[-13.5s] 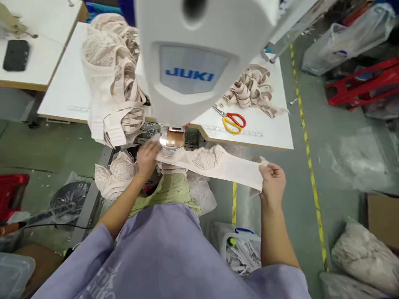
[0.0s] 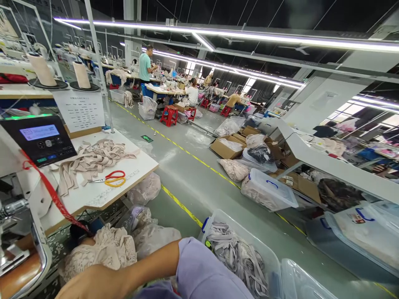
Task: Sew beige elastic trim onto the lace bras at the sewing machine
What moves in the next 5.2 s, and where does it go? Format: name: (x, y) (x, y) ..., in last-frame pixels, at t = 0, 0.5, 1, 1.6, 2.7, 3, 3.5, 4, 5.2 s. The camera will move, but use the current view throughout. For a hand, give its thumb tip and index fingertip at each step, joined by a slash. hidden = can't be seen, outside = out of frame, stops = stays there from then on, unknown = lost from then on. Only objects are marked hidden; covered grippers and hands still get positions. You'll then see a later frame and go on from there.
beige lace bra: hidden hidden outside outside outside outside outside (56, 286) (57, 278)
beige elastic strap: hidden hidden outside outside (20, 289) (25, 286) (40, 276) hidden hidden

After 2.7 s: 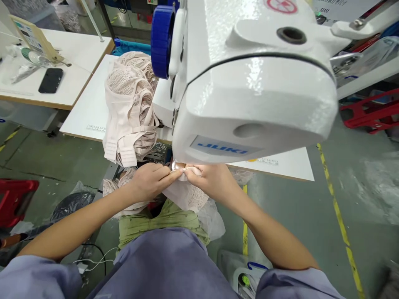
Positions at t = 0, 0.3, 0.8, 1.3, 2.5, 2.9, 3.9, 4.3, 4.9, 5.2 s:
beige lace bra: (187, 194) (183, 195) (183, 190) (195, 190) (197, 185) (188, 183) (162, 203) (167, 209) (184, 207) (177, 214)
red and yellow scissors: (253, 160) (253, 160) (253, 160) (253, 160) (253, 160) (253, 160) (253, 160) (253, 160) (242, 146) (243, 165)
beige elastic strap: (184, 170) (185, 170) (189, 172) hidden hidden hidden (164, 187) (162, 188) (169, 184) (167, 189)
left hand: (165, 174)/(181, 171) (169, 178)/(180, 170) (164, 173)/(181, 171) (175, 180)/(184, 171) (172, 180)/(180, 175) (171, 171)/(169, 171) (156, 187)/(156, 194) (160, 193)/(162, 199) (170, 188)/(166, 198) (167, 188)/(169, 198)
right hand: (191, 170)/(195, 184) (191, 175)/(188, 167) (192, 178)/(194, 164) (198, 167)/(194, 167) (197, 164)/(196, 164) (198, 166)/(200, 167) (159, 192)/(159, 192) (168, 196)/(165, 186) (242, 155)/(235, 149) (241, 167)/(244, 159)

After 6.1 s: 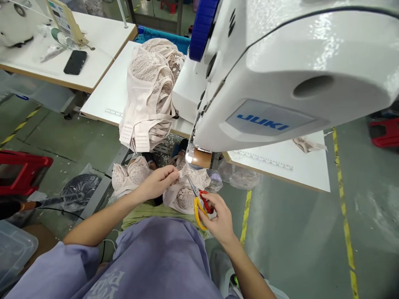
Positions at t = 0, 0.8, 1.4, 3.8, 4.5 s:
beige lace bra: (183, 195) (179, 193) (184, 195) (212, 170) (212, 170)
red and yellow scissors: (201, 204) (195, 199) (255, 152) (270, 150) (270, 150)
beige elastic strap: (183, 173) (180, 169) (171, 168) hidden hidden
left hand: (179, 173)/(176, 182) (177, 170)/(176, 179) (166, 166)/(169, 168) (190, 159)/(189, 155) (194, 161)/(194, 157)
right hand: (199, 207)/(200, 195) (195, 202)/(195, 192) (253, 153)/(254, 150) unknown

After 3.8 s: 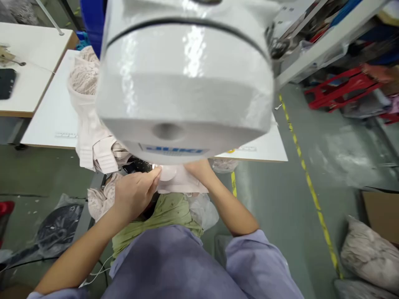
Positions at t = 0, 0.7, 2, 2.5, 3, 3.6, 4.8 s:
beige lace bra: (181, 179) (181, 179) (167, 222) (160, 258) (162, 195) (176, 222) (166, 236)
beige elastic strap: hidden hidden (176, 221) (175, 236) hidden hidden hidden
beige elastic strap: hidden hidden hidden hidden hidden (235, 98) (263, 118)
left hand: (155, 175)/(156, 169) (160, 176)/(161, 171) (160, 210)/(162, 210) unknown

